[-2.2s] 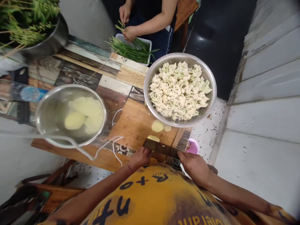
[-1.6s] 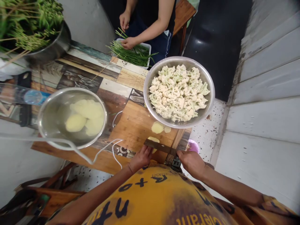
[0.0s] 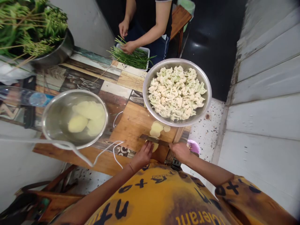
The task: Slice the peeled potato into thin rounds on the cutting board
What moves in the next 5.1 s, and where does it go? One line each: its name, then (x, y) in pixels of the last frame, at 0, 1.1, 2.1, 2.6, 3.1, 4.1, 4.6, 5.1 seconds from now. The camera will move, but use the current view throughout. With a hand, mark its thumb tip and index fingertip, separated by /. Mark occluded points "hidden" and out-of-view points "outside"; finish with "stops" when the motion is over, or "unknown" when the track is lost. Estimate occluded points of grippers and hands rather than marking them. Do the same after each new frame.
dark kitchen knife: (161, 142) (162, 143) (163, 147) (164, 150) (165, 149) (166, 150) (160, 143) (165, 151)
left hand: (149, 153)/(155, 146) (149, 153)/(155, 145) (148, 153)/(155, 147) (148, 154)/(152, 150) (149, 153)/(154, 148) (148, 153)/(153, 149) (149, 153)/(154, 147) (149, 153)/(151, 151)
right hand: (174, 149)/(172, 148) (174, 150)/(172, 149) (177, 152)/(174, 151) (179, 155)/(177, 156) (180, 155)/(178, 155) (181, 157)/(179, 157) (171, 149)/(170, 150) (179, 157)/(179, 159)

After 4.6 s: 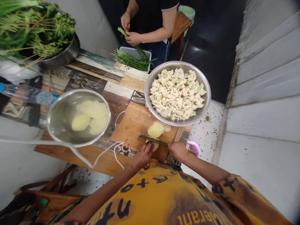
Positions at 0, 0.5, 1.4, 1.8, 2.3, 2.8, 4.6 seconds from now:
dark kitchen knife: (160, 142) (165, 150) (161, 144) (164, 151) (165, 150) (162, 144) (165, 152)
left hand: (149, 152)/(154, 146) (150, 152)/(151, 151) (150, 152)/(155, 145) (149, 153)/(151, 153) (149, 153)/(152, 150) (150, 152)/(154, 146) (149, 152)/(151, 149)
right hand: (171, 149)/(170, 149) (179, 156)/(178, 158) (173, 150)/(172, 150) (178, 157)/(177, 159) (180, 157)/(178, 157) (173, 150)/(173, 152) (178, 158)/(178, 160)

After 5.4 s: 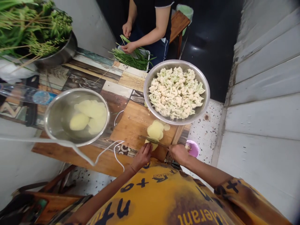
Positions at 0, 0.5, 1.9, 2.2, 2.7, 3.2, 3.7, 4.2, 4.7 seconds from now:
dark kitchen knife: (161, 144) (165, 151) (166, 151) (163, 148) (163, 151) (166, 151) (162, 145) (167, 153) (162, 147)
right hand: (171, 150)/(172, 152) (178, 157)/(178, 160) (179, 157)/(179, 159) (174, 154)/(173, 155) (176, 157)/(176, 159) (180, 159)/(179, 160) (170, 150)/(172, 152) (179, 160)/(179, 162) (173, 154)/(172, 155)

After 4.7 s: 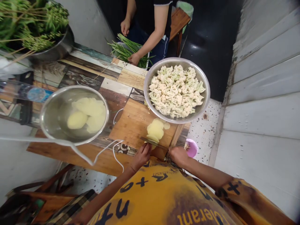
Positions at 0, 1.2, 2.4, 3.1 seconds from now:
dark kitchen knife: (162, 146) (163, 149) (163, 151) (164, 152)
right hand: (173, 153)/(172, 154) (175, 155)/(173, 155) (175, 157)/(174, 158) (176, 159)/(176, 160)

